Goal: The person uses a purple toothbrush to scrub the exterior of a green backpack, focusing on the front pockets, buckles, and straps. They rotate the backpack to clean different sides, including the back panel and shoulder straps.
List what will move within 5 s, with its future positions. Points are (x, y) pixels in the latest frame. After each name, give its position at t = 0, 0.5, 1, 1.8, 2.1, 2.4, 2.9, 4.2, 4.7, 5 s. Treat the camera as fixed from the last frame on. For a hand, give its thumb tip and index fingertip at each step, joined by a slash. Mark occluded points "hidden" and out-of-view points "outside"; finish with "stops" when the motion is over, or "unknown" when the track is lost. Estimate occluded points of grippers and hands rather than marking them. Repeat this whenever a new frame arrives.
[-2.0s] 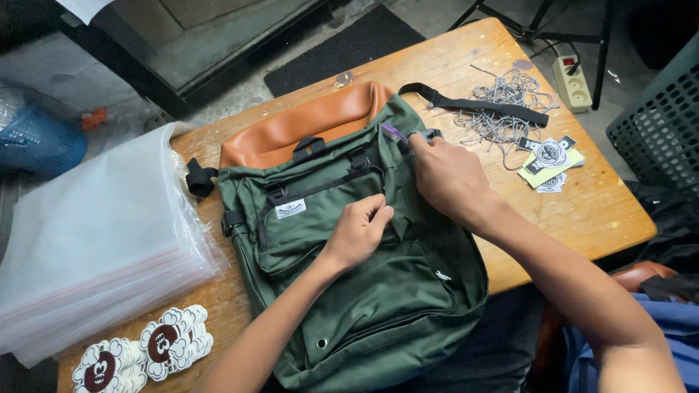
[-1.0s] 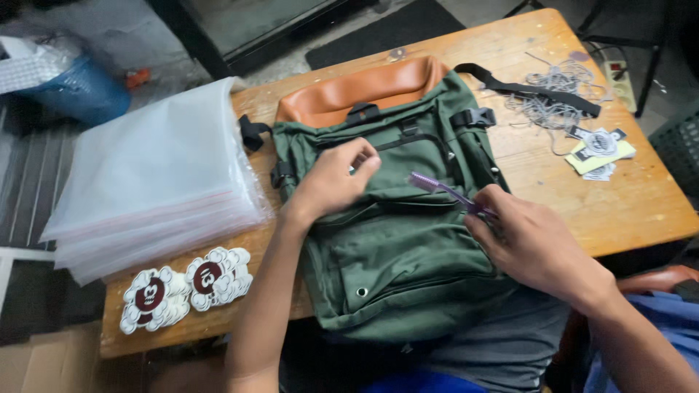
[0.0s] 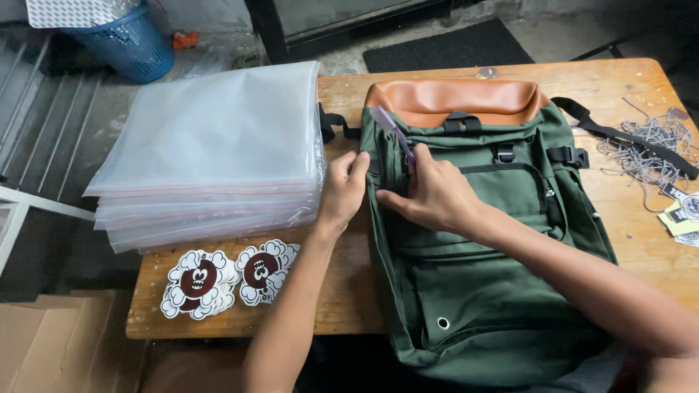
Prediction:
purple toothbrush: (404, 145) (409, 141) (426, 232) (448, 213) (461, 291) (492, 339) (577, 309) (551, 281) (671, 254) (655, 268)
green backpack with brown leather base: (481, 224) (491, 227) (491, 223) (492, 227) (493, 224) (493, 221) (493, 225) (486, 226) (517, 229) (523, 229)
left hand: (367, 160)/(362, 184) (373, 158)/(371, 181) (370, 160)/(372, 179) (379, 169)/(383, 167) (380, 167)/(382, 162) (380, 168)/(382, 163) (460, 367)/(475, 348) (470, 361)/(446, 330) (480, 314)/(476, 318) (488, 288)/(480, 305)
right hand: (379, 199)/(414, 182) (431, 181)/(428, 154) (468, 263)/(440, 243) (471, 228)/(454, 219) (487, 295)/(462, 296) (528, 346)/(501, 347) (591, 340)/(596, 325) (558, 357)/(583, 306) (615, 299)/(661, 297) (607, 333)/(665, 299)

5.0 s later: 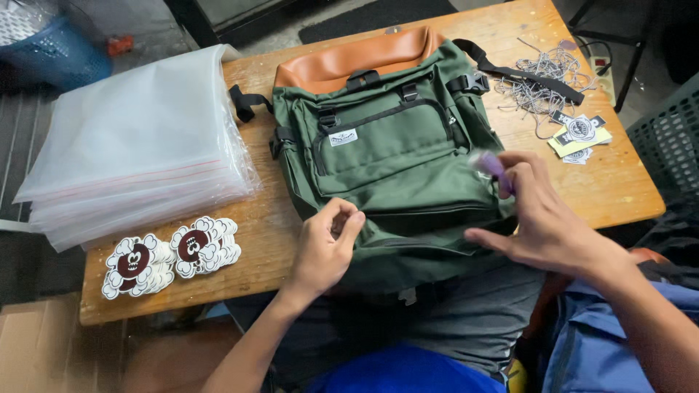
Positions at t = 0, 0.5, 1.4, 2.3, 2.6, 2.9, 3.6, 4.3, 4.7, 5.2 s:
purple toothbrush: (500, 178) (447, 267) (594, 178) (514, 212) (520, 207) (499, 180) (491, 170) (412, 72) (324, 94) (337, 62)
left hand: (362, 219)/(359, 235) (369, 222)/(364, 233) (362, 233)/(355, 237) (364, 275)/(359, 261) (359, 274)/(356, 270) (354, 253)/(344, 251) (326, 259)/(303, 267) (331, 137)/(316, 130) (334, 149)/(319, 138) (335, 139)/(321, 130)
right hand: (471, 242)/(509, 203) (474, 274)/(475, 277) (617, 205)/(611, 199) (502, 232)/(527, 230) (499, 226)/(499, 221) (484, 217)/(500, 209) (487, 210)/(511, 206) (410, 121)/(429, 101) (324, 113)/(354, 114) (337, 90)/(343, 95)

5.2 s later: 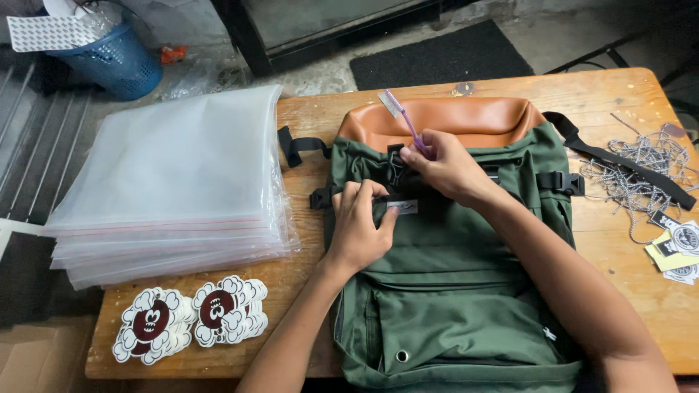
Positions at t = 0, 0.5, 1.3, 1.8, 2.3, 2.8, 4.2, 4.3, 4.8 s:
purple toothbrush: (412, 130) (411, 136) (397, 158) (398, 153) (400, 147) (406, 145) (409, 152) (409, 144) (394, 167)
left hand: (398, 219)/(385, 207) (401, 213)/(389, 204) (400, 208)/(391, 204) (402, 194)/(394, 204) (402, 198)/(391, 189) (408, 202)/(398, 190) (395, 202)/(387, 187) (398, 204)/(386, 188) (399, 208)/(388, 186)
right hand: (406, 161)/(411, 165) (405, 168)/(401, 168) (400, 190)/(406, 186) (399, 179)/(401, 176) (406, 176)/(407, 180) (403, 174)/(405, 172) (413, 179)/(417, 170) (411, 176)/(415, 164) (404, 193)/(406, 185)

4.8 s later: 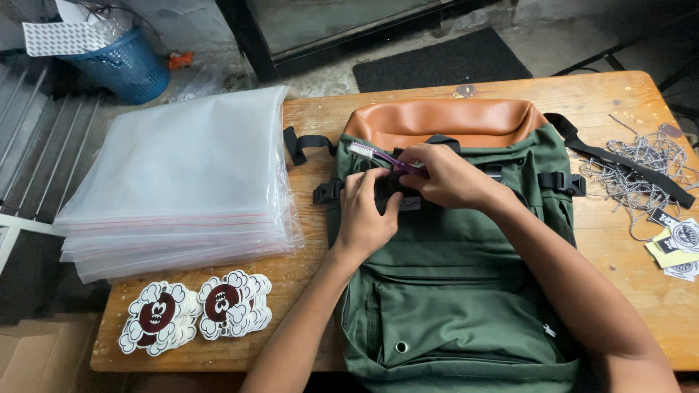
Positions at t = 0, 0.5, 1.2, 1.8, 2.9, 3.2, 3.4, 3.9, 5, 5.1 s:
purple toothbrush: (395, 163) (394, 163) (412, 143) (422, 138) (500, 161) (510, 152) (515, 147) (534, 135) (512, 163) (508, 171)
green backpack with brown leather base: (453, 242) (453, 241) (452, 241) (453, 243) (457, 248) (451, 247) (455, 247) (457, 247) (464, 252) (463, 250)
left hand: (400, 203)/(389, 182) (403, 209)/(389, 174) (412, 205)/(387, 170) (414, 206)/(389, 173) (457, 212)/(460, 190) (479, 213)/(479, 190) (486, 197)/(487, 183) (496, 202)/(482, 175) (498, 197)/(470, 154) (499, 197)/(472, 158)
right hand: (405, 187)/(407, 181) (402, 190)/(405, 176) (416, 165)/(423, 160) (431, 157)/(439, 146) (506, 183)/(514, 181) (504, 185)/(508, 187) (506, 184)/(506, 180) (510, 166)/(509, 158) (513, 192)/(503, 178) (515, 197)/(505, 186)

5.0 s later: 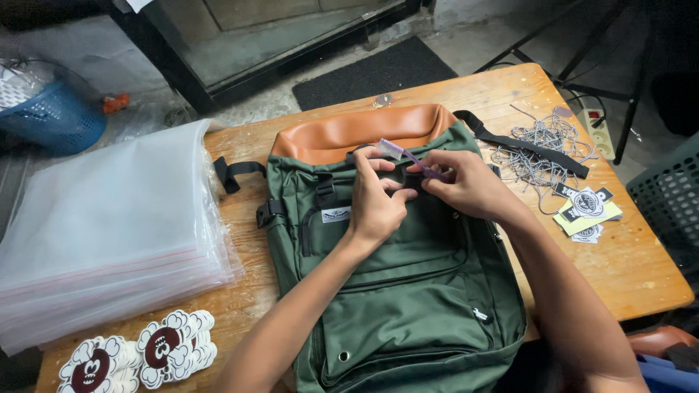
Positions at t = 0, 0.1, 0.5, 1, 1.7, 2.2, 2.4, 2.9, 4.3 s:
purple toothbrush: (416, 162) (415, 170) (423, 150) (426, 142) (430, 133) (440, 137) (436, 143) (415, 179) (327, 175)
left hand: (411, 195)/(379, 159) (412, 195)/(381, 162) (429, 191)/(412, 178) (436, 185)/(413, 186) (437, 188)/(414, 184) (361, 192)/(355, 166) (325, 197)/(317, 176) (329, 206)/(328, 198) (323, 212)/(332, 199)
right hand: (421, 188)/(411, 177) (424, 193)/(415, 184) (427, 176)/(425, 164) (427, 167)/(423, 161) (427, 157)/(431, 148) (435, 167)/(447, 148) (435, 170)/(445, 151) (416, 191)/(418, 178) (342, 184)/(337, 176)

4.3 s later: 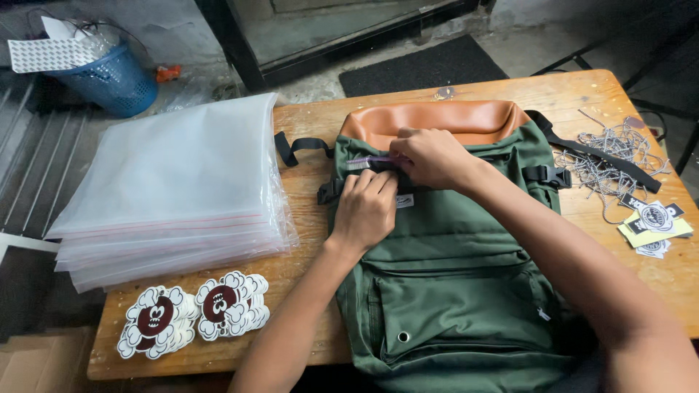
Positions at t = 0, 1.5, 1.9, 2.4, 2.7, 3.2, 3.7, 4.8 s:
purple toothbrush: (391, 160) (408, 235) (372, 204) (371, 159) (344, 169) (366, 181) (410, 99) (548, 176)
green backpack with brown leather base: (454, 240) (448, 257) (449, 259) (450, 257) (449, 251) (451, 249) (443, 249) (448, 242)
left hand: (390, 195)/(400, 183) (332, 273)/(322, 252) (327, 271)/(326, 254) (340, 198)/(304, 176) (339, 189)/(338, 191) (334, 187)/(336, 189) (323, 188)/(322, 202) (494, 166)/(497, 175)
right hand: (405, 171)/(400, 163) (437, 262)/(422, 251) (393, 209)/(382, 206) (381, 176)/(381, 163) (351, 185)/(352, 179) (370, 189)/(377, 184) (415, 108)/(427, 108) (558, 189)/(562, 186)

